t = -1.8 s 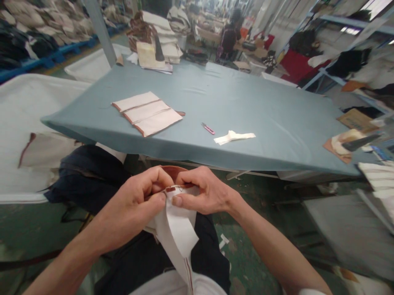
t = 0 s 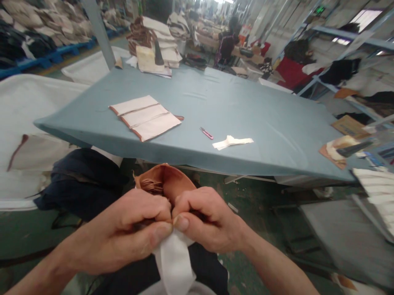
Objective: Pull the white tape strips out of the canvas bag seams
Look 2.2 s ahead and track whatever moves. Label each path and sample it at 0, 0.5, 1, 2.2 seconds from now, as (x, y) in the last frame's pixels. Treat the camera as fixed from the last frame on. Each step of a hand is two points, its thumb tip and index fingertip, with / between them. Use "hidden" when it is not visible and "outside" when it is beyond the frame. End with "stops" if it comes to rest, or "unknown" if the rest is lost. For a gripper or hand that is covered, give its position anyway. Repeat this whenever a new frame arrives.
cream canvas bag with brown lining: (170, 221) (162, 225) (172, 230) (179, 226)
left hand: (169, 220)/(146, 242) (147, 239)/(133, 226) (163, 207)/(136, 235) (168, 186)/(149, 202)
right hand: (167, 224)/(184, 232) (172, 223)/(176, 230) (165, 213)/(172, 218) (167, 186)/(185, 187)

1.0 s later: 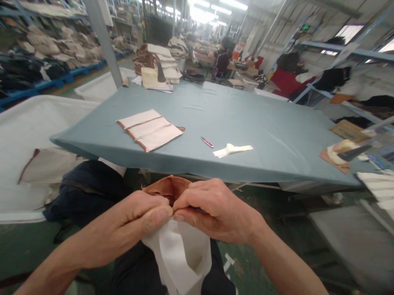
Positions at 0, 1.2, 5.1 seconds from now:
cream canvas bag with brown lining: (177, 238) (183, 236) (48, 162)
cream canvas bag with brown lining: (150, 129) (150, 129) (143, 121)
left hand: (170, 211)/(146, 237) (174, 192)/(156, 208) (129, 133)/(129, 140)
right hand: (172, 216)/(178, 222) (173, 191)/(189, 193) unknown

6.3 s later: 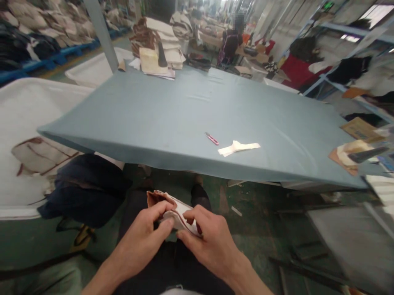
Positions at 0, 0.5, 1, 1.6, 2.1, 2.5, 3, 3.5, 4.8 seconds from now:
cream canvas bag with brown lining: (174, 213) (171, 222) (173, 234) (175, 239) (178, 241) (169, 240) (164, 228) (168, 233) (178, 205)
left hand: (173, 218)/(179, 224) (166, 226)/(174, 231) (162, 228)/(170, 238) (174, 227)/(178, 230) (170, 223)/(177, 228) (166, 216)/(170, 224) (170, 215)/(172, 224) (167, 223)/(170, 228) (169, 182)/(172, 202)
right hand: (177, 226)/(183, 226) (160, 241)/(179, 230) (160, 240)/(183, 232) (166, 233)/(187, 228) (169, 223)/(185, 225) (171, 220)/(180, 228) (175, 222)/(177, 231) (173, 224)/(177, 236) (206, 138)/(207, 139)

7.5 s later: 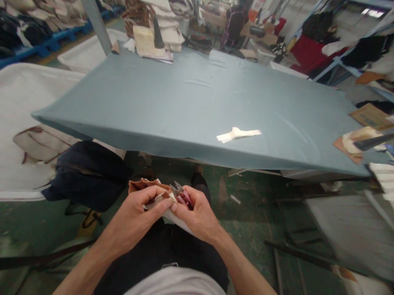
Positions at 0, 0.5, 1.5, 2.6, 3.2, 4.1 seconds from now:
cream canvas bag with brown lining: (169, 209) (172, 227) (161, 256) (169, 222) (161, 226) (147, 227)
pink thread snips: (183, 195) (173, 188) (164, 210) (184, 192) (175, 194) (152, 193)
left hand: (173, 199)/(173, 205) (166, 203)/(161, 222) (154, 232)/(146, 262) (165, 206)/(161, 226) (155, 206)/(154, 223) (144, 203)/(140, 219)
right hand: (165, 206)/(177, 207) (165, 182)/(154, 189) (148, 215)/(167, 224) (174, 191)/(178, 196) (154, 206)/(161, 206) (144, 199)/(155, 204)

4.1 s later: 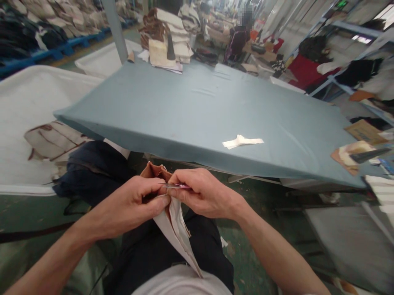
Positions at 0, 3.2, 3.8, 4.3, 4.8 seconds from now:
cream canvas bag with brown lining: (171, 217) hidden (216, 170) stops
pink thread snips: (177, 187) (208, 133) stops
white tape strip: hidden (243, 139) (245, 138) (258, 138) (287, 137)
right hand: (169, 192)/(178, 197) (229, 141)/(225, 145) (238, 139)/(235, 143) (277, 128)/(272, 130) (317, 132)/(311, 134)

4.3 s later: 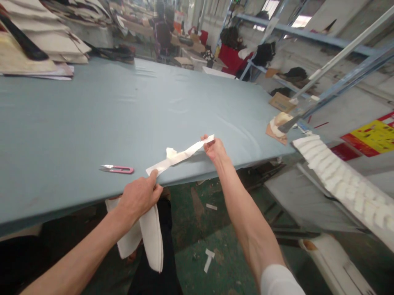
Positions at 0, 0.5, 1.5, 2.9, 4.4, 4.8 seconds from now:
cream canvas bag with brown lining: (140, 232) (143, 228) outside hidden hidden hidden
white tape strip: (197, 147) (225, 135) outside hidden hidden hidden
left hand: (156, 184)/(155, 176) (155, 184)/(154, 177) outside/(148, 261) unknown
right hand: (210, 131)/(207, 133) (246, 124)/(243, 127) (91, 256)/(116, 248) unknown

